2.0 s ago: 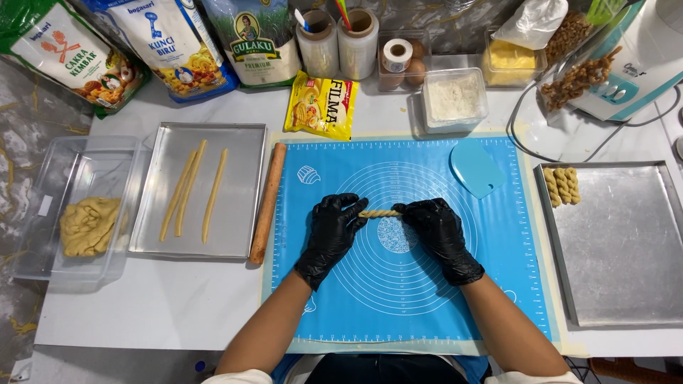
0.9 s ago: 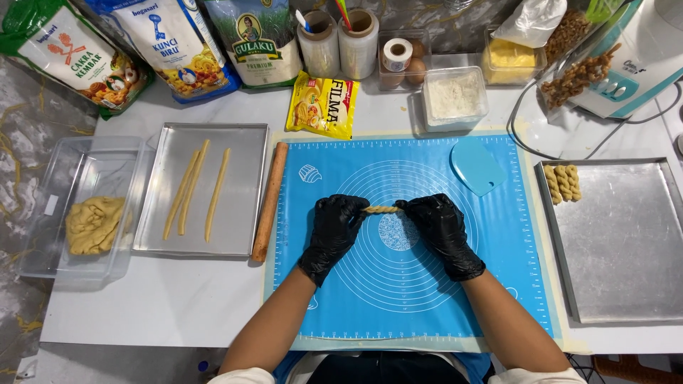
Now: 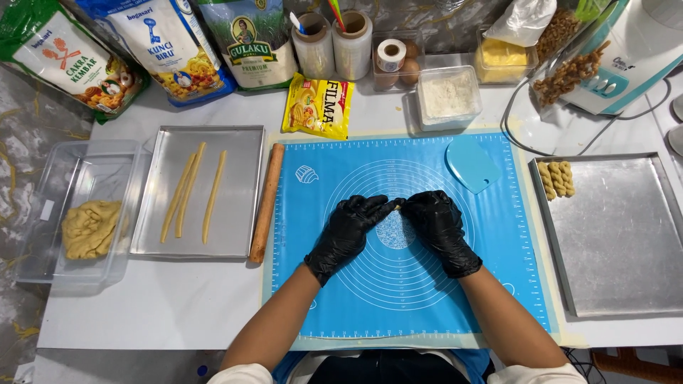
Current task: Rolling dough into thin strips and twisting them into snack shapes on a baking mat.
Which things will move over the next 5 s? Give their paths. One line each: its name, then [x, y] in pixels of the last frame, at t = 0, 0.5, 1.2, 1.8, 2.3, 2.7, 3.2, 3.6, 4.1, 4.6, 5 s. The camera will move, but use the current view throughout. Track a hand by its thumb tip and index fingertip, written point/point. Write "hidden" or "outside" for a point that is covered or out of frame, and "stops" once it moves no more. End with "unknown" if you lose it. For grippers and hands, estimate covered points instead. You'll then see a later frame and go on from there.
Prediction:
short twisted dough piece: [384, 207] [390, 207] [385, 208] [380, 208] [371, 208] [369, 209] [369, 213] [385, 215] [551, 204] [588, 181] [584, 179]
blue plastic dough scraper: [472, 163] [469, 159] [398, 189] [434, 188] [466, 177] stops
left hand: [363, 222]/[396, 205] [363, 222]/[394, 203] [363, 222]/[390, 201] [364, 213]/[382, 190] [358, 212]/[362, 196] [363, 212]/[365, 203] [361, 215]/[363, 206] [378, 218]/[381, 209] [559, 186]/[547, 192] [609, 159]/[597, 165] [607, 154]/[591, 159]
right hand: [409, 211]/[405, 206] [457, 174]/[497, 137] [398, 211]/[400, 173] [433, 188]/[459, 155] [395, 214]/[387, 207] [389, 203]/[388, 200] [389, 212]/[381, 206] [408, 218]/[401, 212] [565, 219]/[567, 216] [593, 195]/[596, 197] [584, 195]/[591, 195]

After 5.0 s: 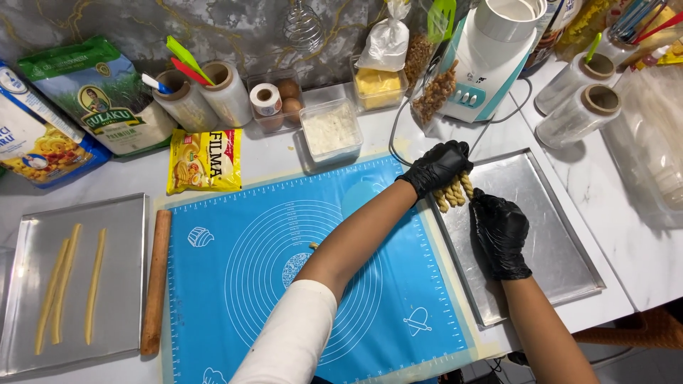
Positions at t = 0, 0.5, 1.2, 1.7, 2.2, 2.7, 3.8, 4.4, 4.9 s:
left hand: [476, 161]/[469, 166] [473, 171]/[464, 174] [412, 188]/[439, 167] [241, 284]/[260, 262] [224, 301]/[231, 282] [316, 261]/[313, 239] outside outside outside
right hand: [472, 200]/[477, 200] [472, 201]/[473, 196] [468, 200]/[465, 182] [463, 183]/[463, 164] [473, 196]/[460, 163] [356, 223]/[344, 202] [361, 225]/[351, 208] [371, 223]/[361, 209] [370, 220]/[363, 208]

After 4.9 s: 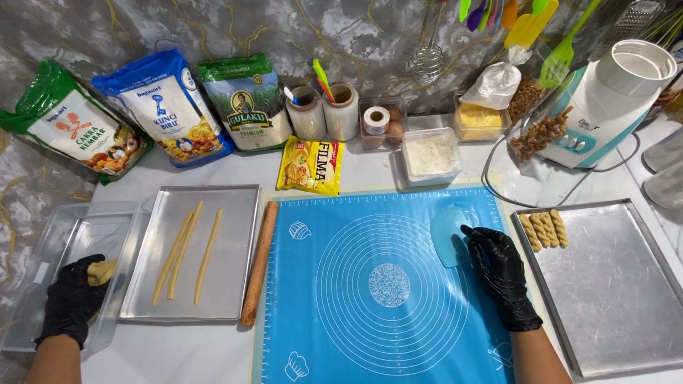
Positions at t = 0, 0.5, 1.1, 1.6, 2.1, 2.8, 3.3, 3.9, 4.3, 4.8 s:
large lump of dough: [96, 276] [90, 282] [99, 281] [99, 274] [93, 285] [83, 291] stops
long thin dough strip: [208, 256] [208, 256] [208, 256] [208, 256] [208, 256] [211, 256] [214, 255] [363, 266] [372, 272] [373, 267]
left hand: [113, 277]/[104, 255] [104, 267]/[106, 275] [107, 284]/[115, 259] [113, 275]/[107, 265] [99, 257]/[76, 234] [222, 214]/[218, 211] [213, 232]/[206, 220] [337, 243]/[333, 236] [335, 272]/[335, 264] [327, 268]/[330, 263]
right hand: [471, 244]/[466, 230] [480, 243]/[472, 229] [475, 243]/[468, 226] [481, 238]/[474, 225] [481, 238]/[473, 226] [469, 244]/[466, 240] [432, 265]/[422, 254] [400, 282]/[391, 268] [415, 267]/[410, 257] [418, 264]/[416, 254]

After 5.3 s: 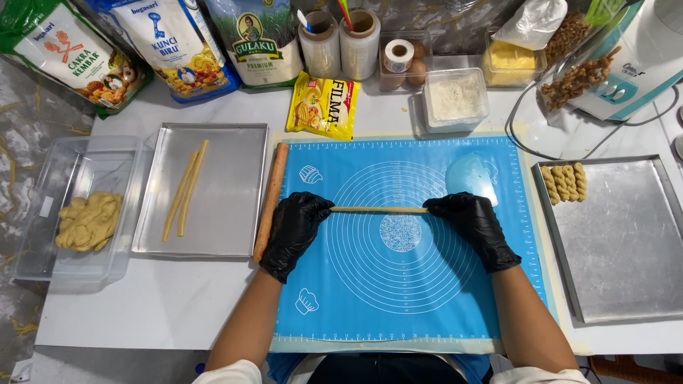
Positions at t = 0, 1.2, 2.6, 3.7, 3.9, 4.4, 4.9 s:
left hand: [329, 208]/[333, 204] [352, 213]/[347, 182] [341, 217]/[348, 203] [334, 202]/[345, 197] [335, 216]/[346, 207] [329, 229]/[343, 204] [335, 217]/[344, 204]
right hand: [429, 209]/[427, 200] [393, 239]/[413, 194] [425, 201]/[419, 178] [439, 218]/[434, 203] [418, 205]/[425, 202] [429, 239]/[423, 220] [429, 241]/[433, 224]

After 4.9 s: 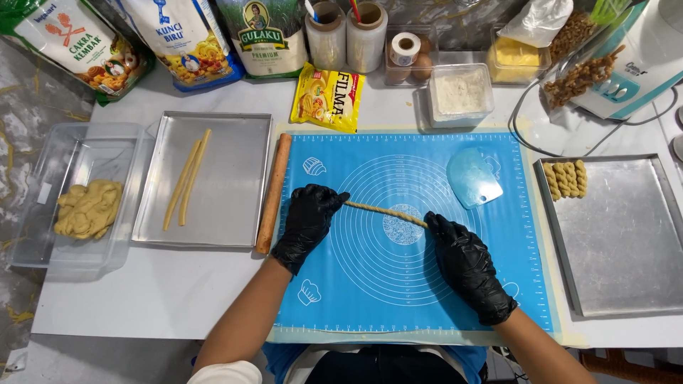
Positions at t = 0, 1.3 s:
left hand: [336, 209]/[346, 196] [354, 219]/[360, 206]
right hand: [431, 234]/[434, 217] [434, 213]/[430, 197]

